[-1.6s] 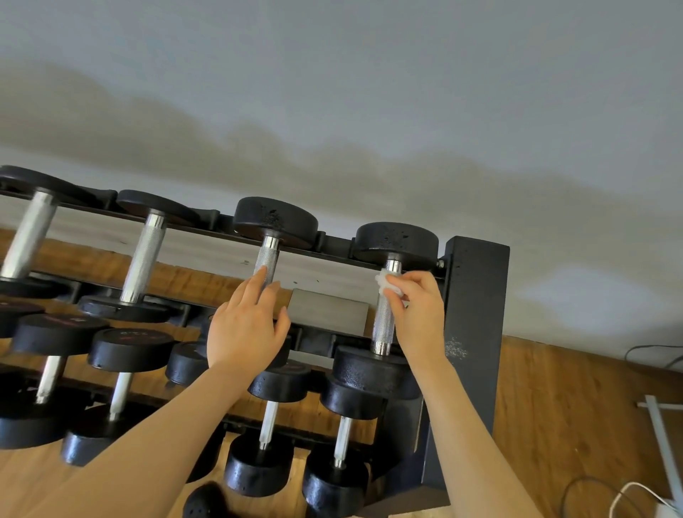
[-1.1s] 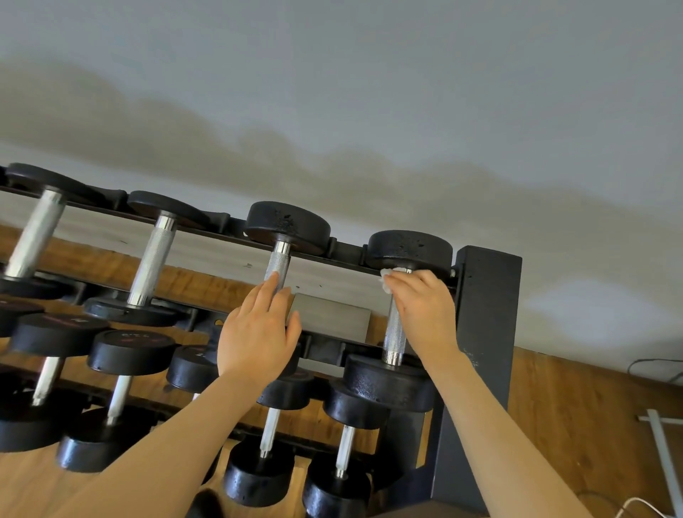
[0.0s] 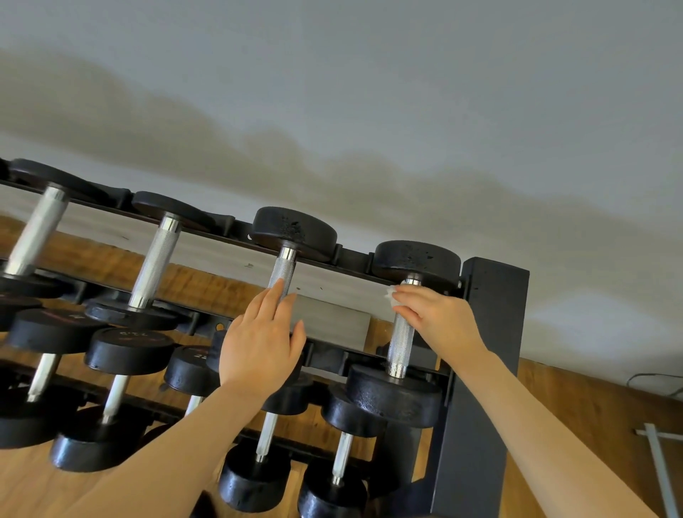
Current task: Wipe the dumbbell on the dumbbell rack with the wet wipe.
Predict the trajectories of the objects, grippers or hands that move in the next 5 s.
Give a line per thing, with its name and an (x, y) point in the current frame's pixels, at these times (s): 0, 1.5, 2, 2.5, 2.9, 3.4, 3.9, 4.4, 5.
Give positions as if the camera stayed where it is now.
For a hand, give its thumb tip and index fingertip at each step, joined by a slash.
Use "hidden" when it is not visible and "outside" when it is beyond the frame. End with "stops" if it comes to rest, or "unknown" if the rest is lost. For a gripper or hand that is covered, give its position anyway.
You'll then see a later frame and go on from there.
small white wet wipe: (392, 295) (399, 307) (419, 293) (416, 289) (415, 294) (412, 319) (411, 319) (409, 317) (404, 323)
right hand: (398, 303)/(393, 295) (403, 321)/(406, 307) (424, 302)/(426, 282) (412, 307)/(412, 289) (414, 307)/(416, 289) (412, 328)/(411, 310) (409, 326)/(410, 310) stops

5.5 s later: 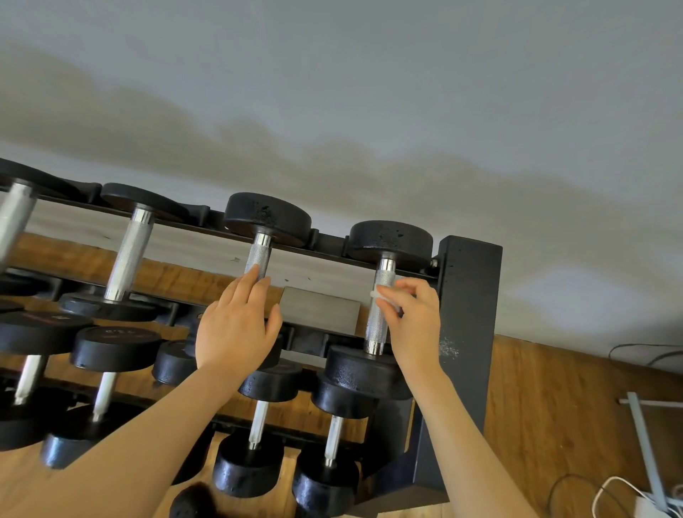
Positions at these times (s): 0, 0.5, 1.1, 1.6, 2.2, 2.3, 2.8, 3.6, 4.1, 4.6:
small white wet wipe: (381, 297) (376, 281) (368, 300) (367, 302) (368, 294) (367, 292) (362, 321) (359, 334) (357, 336) (361, 344)
right hand: (379, 302)/(379, 288) (375, 288)/(375, 278) (369, 301)/(372, 304) (367, 313)/(369, 306) (383, 315)/(368, 296) (374, 314)/(365, 298) (364, 336)/(362, 324) (364, 346)/(359, 338) (359, 343)/(357, 345) (377, 357)/(358, 352)

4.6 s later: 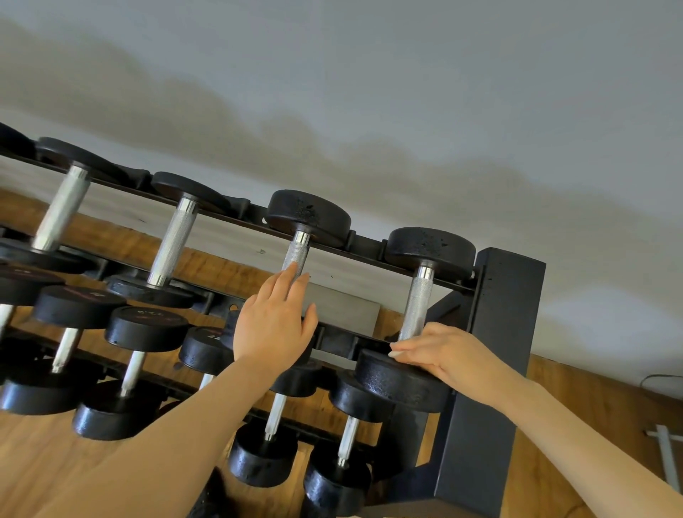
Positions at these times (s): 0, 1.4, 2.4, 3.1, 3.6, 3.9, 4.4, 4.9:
small white wet wipe: (394, 351) (410, 342) (417, 339) (417, 340) (429, 335) (434, 390) (367, 365) (413, 394)
left hand: (310, 305)/(301, 278) (308, 305)/(300, 279) (309, 306)/(300, 279) (308, 306)/(300, 279) (309, 305)/(300, 278) (311, 305)/(302, 279) (309, 308)/(305, 282) (306, 323)/(306, 294)
right hand: (410, 366)/(390, 359) (416, 352)/(406, 334) (419, 343)/(412, 331) (419, 343)/(415, 328) (430, 341)/(429, 324) (431, 388)/(437, 372) (350, 381)/(363, 365) (408, 398)/(420, 385)

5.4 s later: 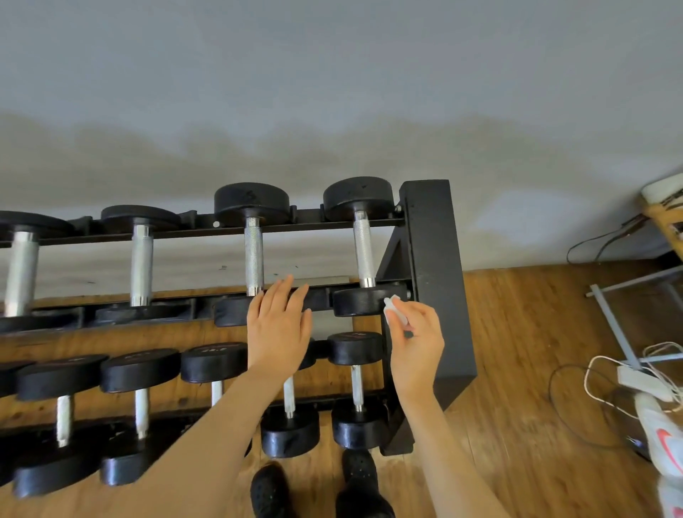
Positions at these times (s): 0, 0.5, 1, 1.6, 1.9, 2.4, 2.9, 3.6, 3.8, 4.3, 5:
small white wet wipe: (394, 310) (400, 371) (381, 430) (368, 386) (361, 359) (346, 346) (363, 372) (355, 367) (357, 373) (356, 373) (350, 367)
left hand: (303, 314)/(298, 291) (330, 346)/(333, 320) (331, 390)/(336, 368) (321, 366)/(325, 349) (317, 358)/(323, 343) (319, 357)/(319, 342) (310, 351)/(308, 339) (312, 353)/(310, 340) stops
right hand: (390, 312)/(393, 298) (394, 374)/(398, 359) (378, 431)/(380, 418) (367, 388)/(368, 381) (360, 365)/(361, 358) (345, 351)/(347, 344) (366, 370)/(363, 367) (359, 374)/(356, 368) (357, 380)/(355, 376) (357, 380)/(355, 374) (355, 379)/(350, 370)

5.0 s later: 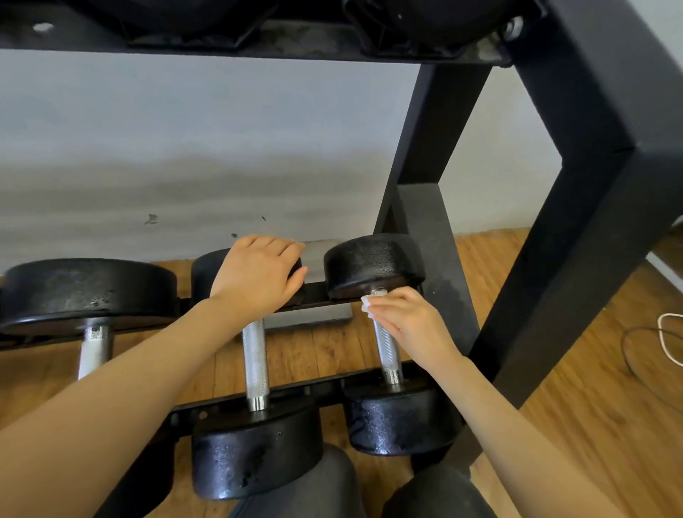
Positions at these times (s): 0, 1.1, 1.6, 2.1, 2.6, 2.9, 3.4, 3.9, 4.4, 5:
small white wet wipe: (369, 303) (363, 306) (370, 321) (372, 324) (390, 315) (385, 323) (392, 320) (394, 315) (392, 328) (382, 337)
left hand: (304, 266)/(296, 245) (303, 265)/(295, 247) (303, 266)/(293, 252) (303, 265)/(291, 257) (303, 265)/(293, 253) (288, 281)/(279, 257) (286, 307)/(272, 265) stops
right hand: (380, 324)/(370, 308) (370, 315)/(363, 305) (370, 331)/(365, 321) (373, 332)/(368, 320) (396, 320)/(393, 317) (390, 326)/(387, 321) (397, 322)/(393, 317) (397, 319)/(391, 309) (394, 331)/(390, 320) (384, 342)/(376, 331)

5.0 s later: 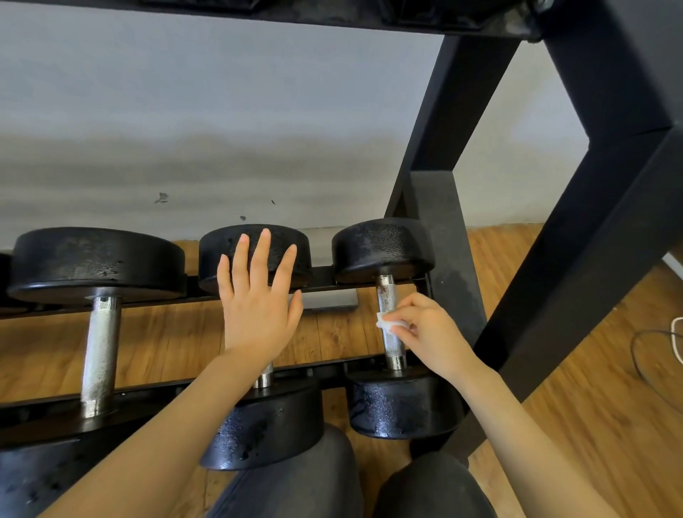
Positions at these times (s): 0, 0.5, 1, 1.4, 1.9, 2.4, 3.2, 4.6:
small white wet wipe: (387, 323) (380, 324) (372, 319) (375, 322) (377, 320) (382, 338) (389, 357) (403, 353)
right hand: (390, 328)/(382, 317) (375, 328)/(375, 326) (375, 336)/(368, 328) (379, 333)/(377, 330) (381, 329)/(375, 329) (384, 351)/(380, 350) (393, 370)/(388, 364) (405, 363)/(403, 356)

